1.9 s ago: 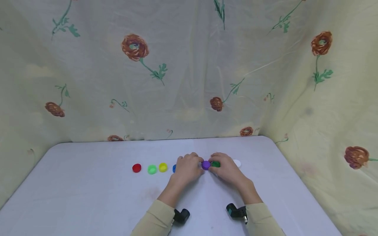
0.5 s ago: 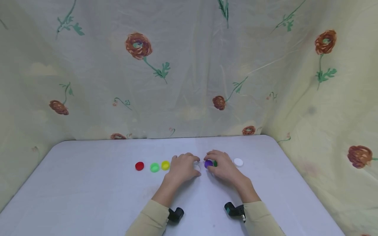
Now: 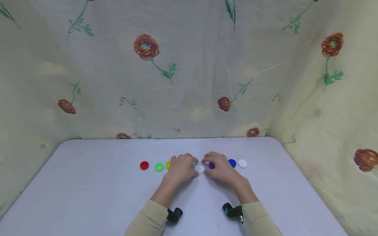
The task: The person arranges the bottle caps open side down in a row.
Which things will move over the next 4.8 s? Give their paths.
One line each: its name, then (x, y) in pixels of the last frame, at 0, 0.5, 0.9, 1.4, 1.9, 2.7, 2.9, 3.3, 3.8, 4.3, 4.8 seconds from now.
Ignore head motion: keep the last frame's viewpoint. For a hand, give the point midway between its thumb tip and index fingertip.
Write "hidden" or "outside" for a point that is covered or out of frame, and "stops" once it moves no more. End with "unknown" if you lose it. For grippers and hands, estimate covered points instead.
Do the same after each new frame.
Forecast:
white bottle cap: (200, 169) (199, 168) (200, 164) (199, 162) (199, 160) (200, 161) (201, 161) (202, 161) stops

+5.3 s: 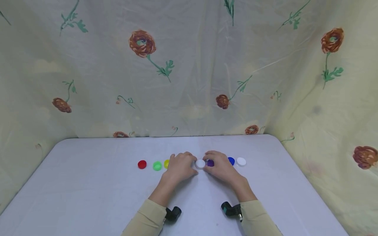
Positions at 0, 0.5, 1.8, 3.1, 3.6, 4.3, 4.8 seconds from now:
left hand: (201, 163) (200, 163) (187, 161) stops
right hand: (207, 160) (206, 161) (193, 162) (189, 157) stops

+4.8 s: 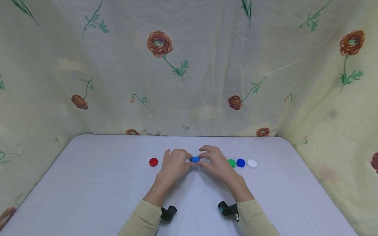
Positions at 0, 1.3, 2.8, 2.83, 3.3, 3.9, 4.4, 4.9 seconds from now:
left hand: (197, 158) (200, 157) (199, 160) (199, 160) (200, 161) (201, 163) (197, 162) (190, 161)

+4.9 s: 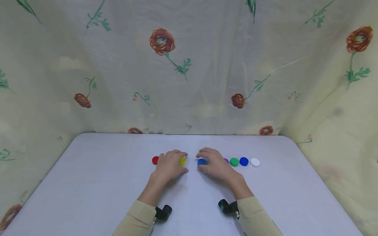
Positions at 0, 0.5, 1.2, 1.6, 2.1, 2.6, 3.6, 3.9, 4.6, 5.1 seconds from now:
right hand: (201, 159) (193, 158) (189, 159) (189, 157) stops

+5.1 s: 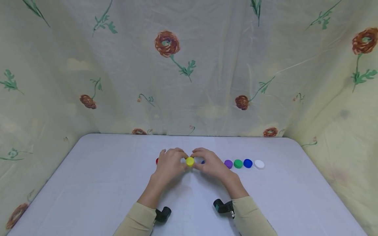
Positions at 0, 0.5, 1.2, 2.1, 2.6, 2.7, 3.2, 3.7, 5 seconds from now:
left hand: (192, 159) (194, 159) (195, 161) (195, 164) (191, 161) (190, 161) (183, 160) (178, 158) (180, 158)
right hand: (196, 158) (197, 159) (199, 160) (199, 161) (197, 161) (196, 161) (191, 160) (184, 159) (183, 158)

